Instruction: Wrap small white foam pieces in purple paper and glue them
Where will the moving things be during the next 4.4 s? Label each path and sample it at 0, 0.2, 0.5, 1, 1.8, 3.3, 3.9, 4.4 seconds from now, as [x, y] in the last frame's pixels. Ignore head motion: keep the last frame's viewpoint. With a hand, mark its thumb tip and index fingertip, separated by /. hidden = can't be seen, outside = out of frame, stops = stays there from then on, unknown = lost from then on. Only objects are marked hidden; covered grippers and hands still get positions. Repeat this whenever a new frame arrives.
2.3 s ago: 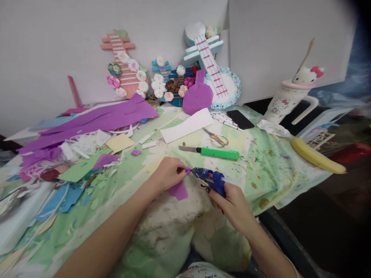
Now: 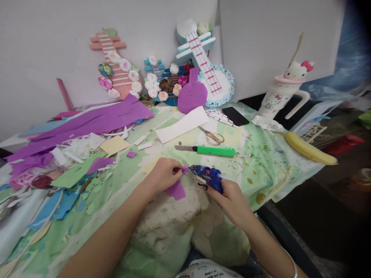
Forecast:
blue hot glue gun: [209, 176] [221, 176] [255, 168] [264, 153] [259, 158] stops
purple paper piece: [177, 187] [179, 189] [181, 191] [182, 172] [177, 184] [178, 164] [178, 167] [178, 161]
left hand: [179, 171]/[183, 175] [180, 172]/[182, 177] [182, 174]/[182, 177] [182, 180]/[184, 181] [180, 166]/[182, 167] [174, 150]/[174, 147] [173, 150]/[174, 151] [173, 151]/[174, 147]
right hand: [209, 186]/[209, 189] [219, 187]/[217, 187] [248, 177]/[248, 176] [261, 163]/[268, 155] [204, 144]/[193, 138] [179, 148]/[179, 151] stops

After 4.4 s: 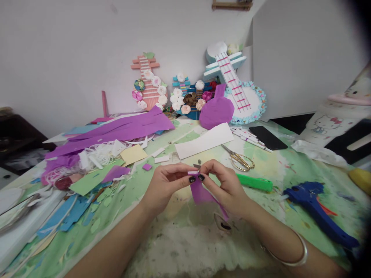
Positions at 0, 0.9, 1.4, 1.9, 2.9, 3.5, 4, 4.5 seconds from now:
purple paper piece: [201, 192] [200, 196] [204, 189] [204, 186] [198, 171] [196, 163] [171, 141] [165, 147]
left hand: [196, 178]/[197, 171] [196, 179]/[194, 170] [193, 177]/[190, 167] [192, 174]/[191, 170] [149, 144]/[149, 151] [193, 173]/[194, 171] [174, 157]/[170, 153] [174, 156]/[170, 152]
right hand: [203, 176]/[203, 179] [201, 177]/[201, 180] [209, 167]/[207, 169] [199, 178]/[192, 176] [204, 171]/[194, 171] [208, 170]/[195, 160] [230, 171]/[232, 167] [242, 159]/[240, 158]

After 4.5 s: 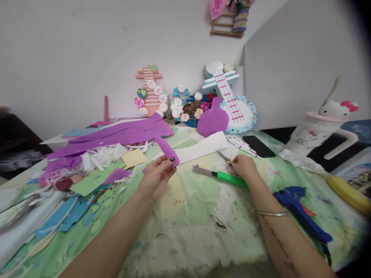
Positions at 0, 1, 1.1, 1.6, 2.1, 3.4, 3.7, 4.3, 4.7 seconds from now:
purple paper piece: [168, 151] [182, 149] [181, 149] [193, 159] [194, 159] [181, 165] [180, 164] [182, 163] [177, 160]
gold-handled scissors: [228, 161] [218, 162] [206, 174] [200, 180] [199, 179] [201, 176] [200, 182] [200, 182] [201, 178]
left hand: [176, 159]/[172, 156] [177, 160]/[178, 158] [177, 158]/[175, 156] [187, 167]/[183, 166] [187, 167]/[184, 167] [183, 164]/[180, 163] [183, 164]/[180, 163] [185, 166]/[181, 164] [180, 162]/[178, 160]
right hand: [236, 165]/[234, 164] [214, 164]/[210, 165] [205, 178]/[201, 179] [196, 189]/[193, 185] [193, 184]/[195, 187] [191, 179]/[201, 184] [189, 187]/[201, 185] [189, 187]/[200, 183] [191, 185]/[202, 182]

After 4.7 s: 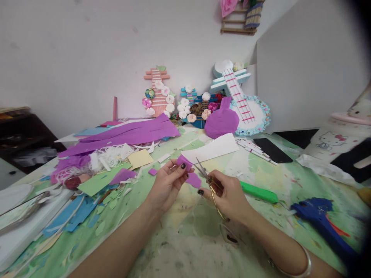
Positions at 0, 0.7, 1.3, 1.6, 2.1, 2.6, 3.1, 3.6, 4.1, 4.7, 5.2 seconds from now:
purple paper piece: [184, 163] [189, 166] [191, 168] [191, 172] [180, 163] [188, 177] [183, 174] [175, 168] [187, 166] stops
left hand: [187, 166]/[185, 163] [192, 168]/[191, 167] [197, 172]/[193, 170] [194, 176]/[190, 176] [185, 166]/[180, 166] [191, 177]/[193, 172] [196, 177]/[192, 179] [186, 168]/[181, 170] [192, 170]/[192, 166] [196, 174]/[196, 170] [196, 174]/[195, 170]
right hand: [198, 191]/[210, 188] [199, 190]/[209, 188] [196, 195]/[207, 193] [197, 195]/[209, 195] [196, 197]/[208, 196] [197, 198]/[204, 188] [198, 198]/[205, 188] [201, 188]/[208, 184] [201, 188]/[208, 186] [197, 192]/[207, 190] [198, 192]/[213, 194]

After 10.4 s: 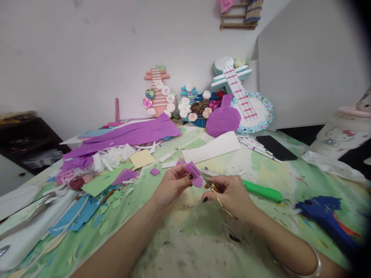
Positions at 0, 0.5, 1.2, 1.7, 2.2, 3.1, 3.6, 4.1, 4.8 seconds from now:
purple paper piece: [192, 170] [192, 169] [192, 171] [194, 174] [194, 173] [197, 174] [198, 174] [199, 175] [191, 176]
gold-handled scissors: [212, 188] [213, 188] [213, 188] [215, 186] [219, 182] [223, 187] [220, 188] [217, 188] [227, 170]
right hand: [199, 194]/[214, 198] [198, 195]/[217, 199] [200, 196]/[210, 200] [202, 188]/[213, 195] [205, 181]/[217, 190] [213, 187]/[216, 192] [213, 192]/[214, 194] [207, 193]/[213, 195] [218, 171]/[220, 164]

